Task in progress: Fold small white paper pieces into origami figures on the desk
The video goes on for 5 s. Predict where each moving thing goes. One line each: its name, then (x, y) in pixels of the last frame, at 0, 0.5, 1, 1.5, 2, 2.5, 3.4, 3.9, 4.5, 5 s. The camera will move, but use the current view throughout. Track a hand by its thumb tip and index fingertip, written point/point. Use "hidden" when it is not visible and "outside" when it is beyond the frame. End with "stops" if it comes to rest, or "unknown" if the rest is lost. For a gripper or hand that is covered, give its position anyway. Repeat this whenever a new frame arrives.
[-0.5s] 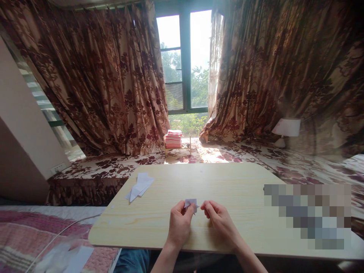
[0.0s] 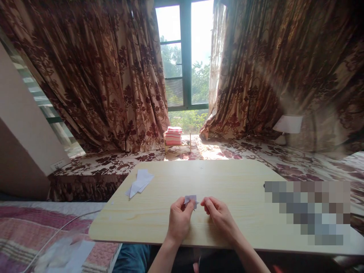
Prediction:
small white origami figure: (191, 201) (191, 200) (191, 200) (193, 201) (194, 201) (199, 196) (201, 201) (202, 199) (199, 198) (198, 196)
left hand: (195, 199)/(197, 205) (195, 199)/(197, 205) (195, 199)/(197, 203) (198, 201)/(198, 205) (198, 201)/(199, 203) (194, 198)/(195, 197) (199, 201)/(202, 199) (199, 196)/(206, 204) (198, 197)/(205, 200) (199, 198)/(205, 203)
right hand: (205, 198)/(202, 207) (205, 197)/(202, 207) (200, 201)/(198, 206) (199, 201)/(200, 209) (200, 200)/(198, 207) (204, 196)/(203, 201) (207, 199)/(202, 199) (210, 204)/(204, 204) (208, 208)/(202, 208) (205, 203)/(201, 206)

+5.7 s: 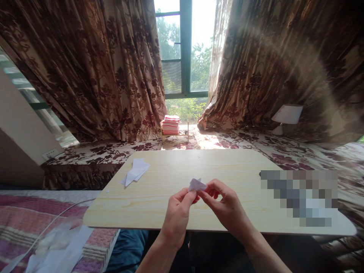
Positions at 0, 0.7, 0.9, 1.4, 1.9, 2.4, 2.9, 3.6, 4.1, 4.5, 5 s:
small white origami figure: (197, 186) (197, 186) (195, 185) (194, 188) (195, 195) (195, 193) (201, 195) (199, 194) (199, 193) (201, 193) (204, 192)
left hand: (197, 190)/(203, 190) (200, 188)/(201, 194) (199, 189)/(201, 192) (198, 189)/(201, 198) (195, 186)/(200, 201) (198, 187)/(202, 199) (190, 199)/(196, 191) (198, 196)/(199, 194) (196, 191)/(193, 185) (199, 195)/(203, 196) (200, 193)/(204, 197)
right hand: (200, 191)/(204, 197) (200, 190)/(204, 201) (201, 190)/(202, 196) (203, 193)/(200, 193) (204, 199)/(197, 195) (201, 194)/(200, 203) (207, 191)/(209, 205) (203, 193)/(204, 204) (205, 193)/(204, 204) (207, 192)/(205, 203) (210, 191)/(209, 202)

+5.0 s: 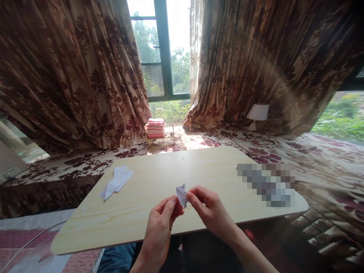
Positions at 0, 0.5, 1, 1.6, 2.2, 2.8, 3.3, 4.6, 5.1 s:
small white origami figure: (181, 195) (179, 195) (179, 197) (179, 195) (180, 198) (180, 201) (180, 204) (176, 190) (176, 195)
left hand: (178, 197)/(182, 200) (176, 198)/(181, 199) (175, 197)/(179, 209) (177, 200)/(181, 206) (174, 189)/(177, 201) (176, 192)/(176, 207) (177, 194)/(175, 210) (172, 184)/(173, 194) (168, 182)/(164, 194)
right hand: (187, 193)/(187, 204) (184, 195)/(184, 205) (183, 197)/(181, 206) (181, 200)/(180, 206) (177, 196)/(184, 208) (177, 199)/(184, 209) (176, 202)/(183, 212) (190, 184)/(190, 193) (196, 190)/(195, 197)

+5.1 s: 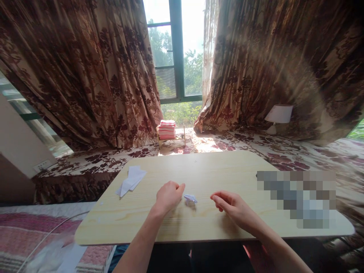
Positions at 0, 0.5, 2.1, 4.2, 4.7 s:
small white origami figure: (191, 199) (191, 199) (202, 191) (204, 185) (204, 185)
left hand: (182, 185)/(178, 198) (169, 200)/(172, 206) (193, 180)/(198, 185) unknown
right hand: (213, 196)/(212, 204) (195, 194)/(192, 194) (203, 180)/(203, 190) (204, 174)/(204, 184) unknown

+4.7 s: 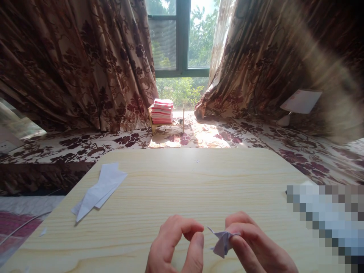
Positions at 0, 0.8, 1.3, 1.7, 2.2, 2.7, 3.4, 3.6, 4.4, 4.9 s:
small white origami figure: (220, 235) (221, 239) (223, 237) (223, 234) (222, 235) (221, 237) (221, 237) (221, 236) (221, 237) outside

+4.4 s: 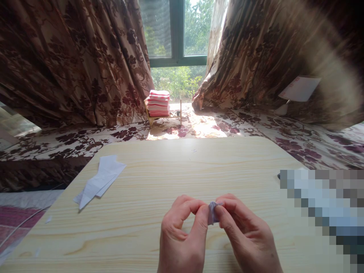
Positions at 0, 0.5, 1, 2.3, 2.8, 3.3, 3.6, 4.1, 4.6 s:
small white origami figure: (213, 213) (220, 254) outside hidden hidden (208, 223) (217, 239) outside hidden
pointed flat white paper piece: (99, 184) (99, 184) (99, 184) (104, 179) (102, 173) (100, 186) stops
left hand: (207, 207)/(215, 217) (217, 243)/(222, 265) outside (102, 175)/(111, 169) (104, 172)/(111, 167) (154, 208)/(161, 203) (196, 240)/(205, 235) outside unknown
right hand: (217, 209)/(214, 211) (225, 249)/(223, 256) outside unknown

